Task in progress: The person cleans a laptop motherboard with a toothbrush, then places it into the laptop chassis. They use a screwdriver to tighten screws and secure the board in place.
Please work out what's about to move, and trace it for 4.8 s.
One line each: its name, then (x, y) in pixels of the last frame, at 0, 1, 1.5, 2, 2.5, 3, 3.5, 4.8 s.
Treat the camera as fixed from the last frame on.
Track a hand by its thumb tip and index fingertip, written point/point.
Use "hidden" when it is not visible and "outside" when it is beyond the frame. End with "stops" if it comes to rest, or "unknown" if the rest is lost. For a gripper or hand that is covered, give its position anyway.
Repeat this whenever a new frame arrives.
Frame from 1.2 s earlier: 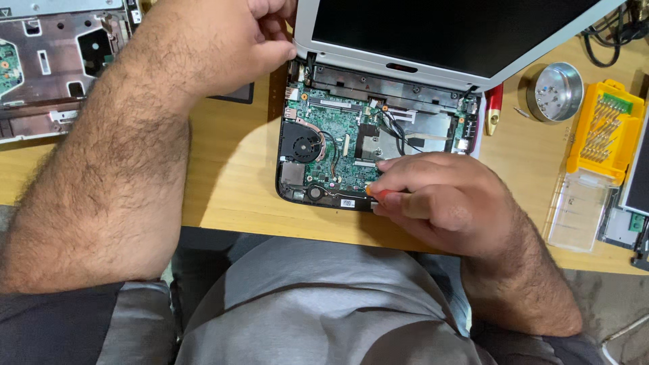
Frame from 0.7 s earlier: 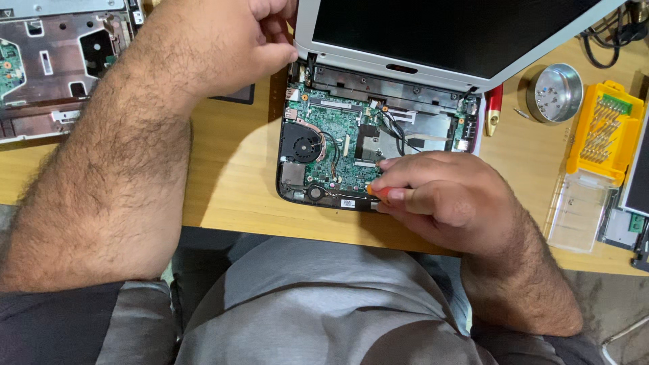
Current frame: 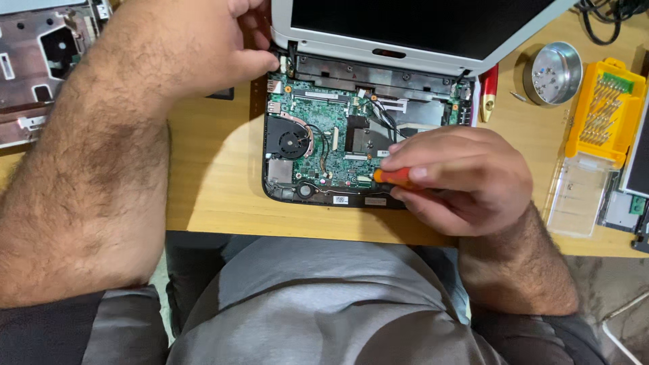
orange and red screwdriver: (398, 177) (645, 225) outside (496, 108) (445, 72) (446, 83) (433, 91) (416, 104)
left hand: (260, 62)/(259, 53) (237, 48)/(241, 32) (229, 23)/(221, 6) (323, 127)/(350, 90) (318, 116)/(341, 87) (335, 116)/(338, 100) (332, 117)/(329, 101) (334, 120)/(333, 115)
right hand: (394, 198)/(409, 176) outside outside (487, 127)/(551, 89) (457, 84)/(498, 59) (431, 98)/(477, 64) (407, 104)/(460, 69) (395, 123)/(437, 95)

